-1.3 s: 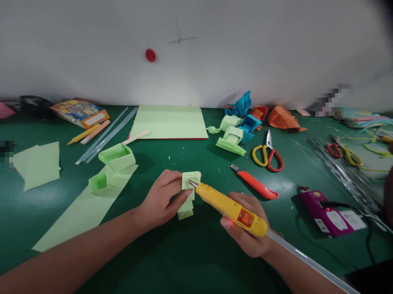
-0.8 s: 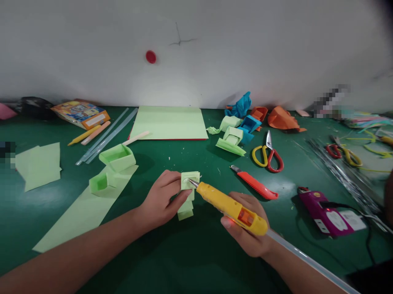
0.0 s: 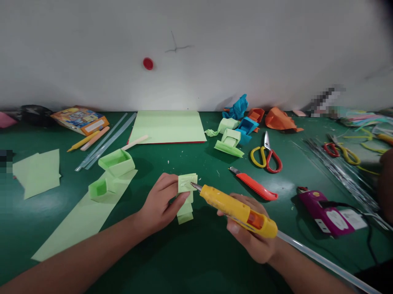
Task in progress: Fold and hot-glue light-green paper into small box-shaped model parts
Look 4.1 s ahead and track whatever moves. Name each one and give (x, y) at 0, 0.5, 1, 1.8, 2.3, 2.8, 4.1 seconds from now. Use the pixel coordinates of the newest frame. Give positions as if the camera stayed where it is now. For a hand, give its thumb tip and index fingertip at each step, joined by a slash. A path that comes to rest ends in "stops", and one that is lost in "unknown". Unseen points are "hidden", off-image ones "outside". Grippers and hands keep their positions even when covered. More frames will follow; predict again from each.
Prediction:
yellow hot glue gun: (239, 212) (234, 211) (235, 211) (239, 212) (237, 207) (235, 210) (228, 217)
right hand: (232, 220)/(229, 225) (226, 219)/(225, 223) (225, 219)/(233, 227) (230, 217)/(229, 223) (228, 215)/(228, 222) (224, 218)/(235, 226) (221, 224)/(222, 225)

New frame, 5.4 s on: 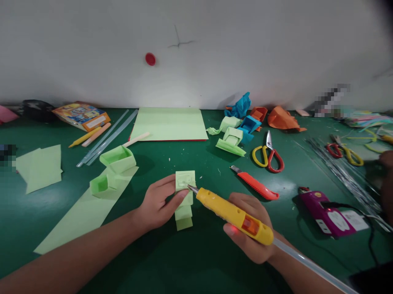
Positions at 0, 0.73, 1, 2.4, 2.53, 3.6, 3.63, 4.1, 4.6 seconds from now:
yellow hot glue gun: (235, 216) (248, 203) (240, 211) (265, 209) stops
zigzag-folded light-green paper strip: (185, 199) (184, 196) (185, 197) (190, 212) (183, 210) (209, 206) (210, 206) (212, 195) (218, 188)
left hand: (185, 191)/(197, 187) (183, 190)/(194, 186) (184, 190)/(196, 185) (186, 205)/(196, 209) (178, 199)/(189, 205) unknown
right hand: (226, 223)/(226, 222) (233, 209)/(236, 216) (228, 213)/(226, 215) (205, 209)/(203, 203) (193, 211)/(194, 206) (211, 186)/(211, 191) (212, 186)/(212, 191) (216, 175)/(219, 183) (218, 178)/(221, 178)

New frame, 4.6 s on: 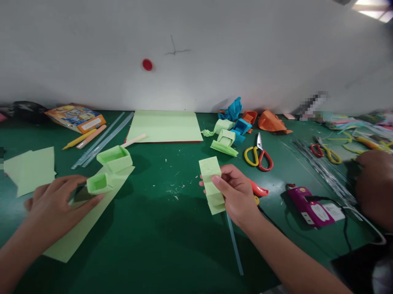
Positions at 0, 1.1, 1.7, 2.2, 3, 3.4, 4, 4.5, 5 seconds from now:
zigzag-folded light-green paper strip: (212, 185) (185, 197) (184, 199) (185, 202) (179, 204) (176, 204) (177, 204) (175, 204) (192, 203)
small light-green paper box: (99, 185) (179, 205) (178, 205) (178, 207) (176, 207) (173, 206) (174, 206) (172, 205) (180, 208)
left hand: (98, 191)/(88, 183) (174, 213)/(173, 198) (173, 213)/(172, 200) (171, 216)/(176, 207) (168, 212)/(173, 207) (171, 214)/(175, 197) (174, 214)/(177, 196) (175, 213)/(178, 196) (180, 213)/(182, 209)
right hand: (212, 176)/(215, 176) (198, 197)/(188, 199) (194, 201)/(186, 203) (191, 206)/(189, 210) (188, 217)/(187, 220) (188, 220)/(181, 219) (184, 220)/(187, 220) (183, 220)/(182, 218) (199, 207)/(193, 200)

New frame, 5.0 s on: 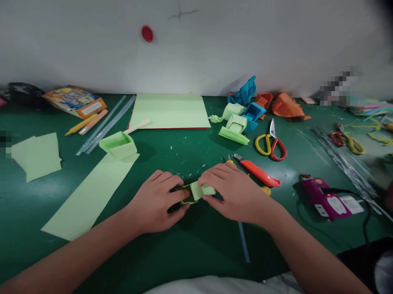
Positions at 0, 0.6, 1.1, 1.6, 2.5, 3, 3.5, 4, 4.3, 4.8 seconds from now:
small light-green paper box: (187, 197) (185, 197) (180, 195) (177, 189) stops
left hand: (186, 202)/(188, 198) (186, 206)/(186, 197) (183, 202)/(181, 194) (182, 197)/(177, 193) (182, 196)/(177, 190) (181, 198)/(178, 191) (181, 199)/(177, 193) (177, 199)/(180, 192) (167, 181)/(166, 187) (167, 175)/(166, 177)
right hand: (205, 196)/(200, 189) (203, 197)/(194, 186) (200, 198)/(192, 189) (199, 196)/(193, 188) (198, 194)/(191, 187) (196, 194)/(190, 183) (197, 194)/(190, 183) (199, 192)/(191, 180) (200, 193)/(190, 168) (205, 196)/(197, 154)

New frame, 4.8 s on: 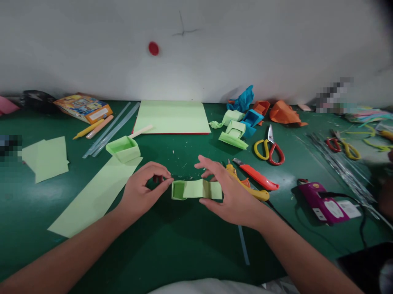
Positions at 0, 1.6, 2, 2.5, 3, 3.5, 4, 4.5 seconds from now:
yellow hot glue gun: (244, 184) (244, 184) (244, 184) (244, 184) (239, 183) (247, 152) (239, 165) (256, 164)
zigzag-folded light-green paper strip: (202, 189) (213, 183) (198, 194) (182, 181) (161, 181) (162, 171) (192, 165) (198, 187)
small light-green paper box: (179, 191) (190, 192) (185, 197) (192, 192) (187, 185) (183, 178) (191, 183) (190, 182)
right hand: (206, 198)/(199, 157) (207, 197)/(211, 153) (197, 212)/(190, 169) (258, 192)/(249, 171) (250, 196)/(240, 178) (241, 168)/(228, 164) (238, 180)/(219, 176) (251, 183)/(229, 177)

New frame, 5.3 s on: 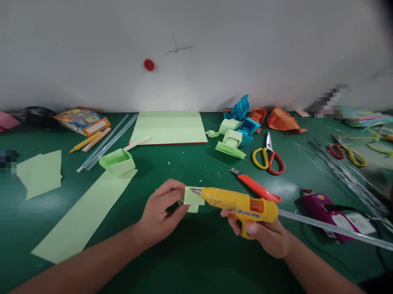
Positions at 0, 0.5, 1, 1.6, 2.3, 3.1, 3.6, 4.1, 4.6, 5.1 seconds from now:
yellow hot glue gun: (242, 207) (241, 210) (241, 210) (240, 213) (238, 215) (237, 215) (237, 215) (238, 216) (240, 215) (241, 213)
left hand: (185, 199)/(184, 207) (184, 200)/(189, 206) (183, 199)/(188, 207) (184, 200)/(190, 204) (185, 198)/(189, 203) (184, 194)/(187, 199) (185, 196)/(189, 199) (185, 196)/(189, 200) (185, 195)/(186, 202) (186, 196)/(184, 204)
right hand: (246, 226)/(222, 217) (241, 227)/(223, 223) (243, 230)/(225, 223) (241, 229)/(226, 222) (243, 232)/(227, 228) (243, 231)/(230, 231) (244, 230)/(230, 230) (243, 231)/(235, 235) (243, 231)/(237, 234) (243, 229)/(237, 230)

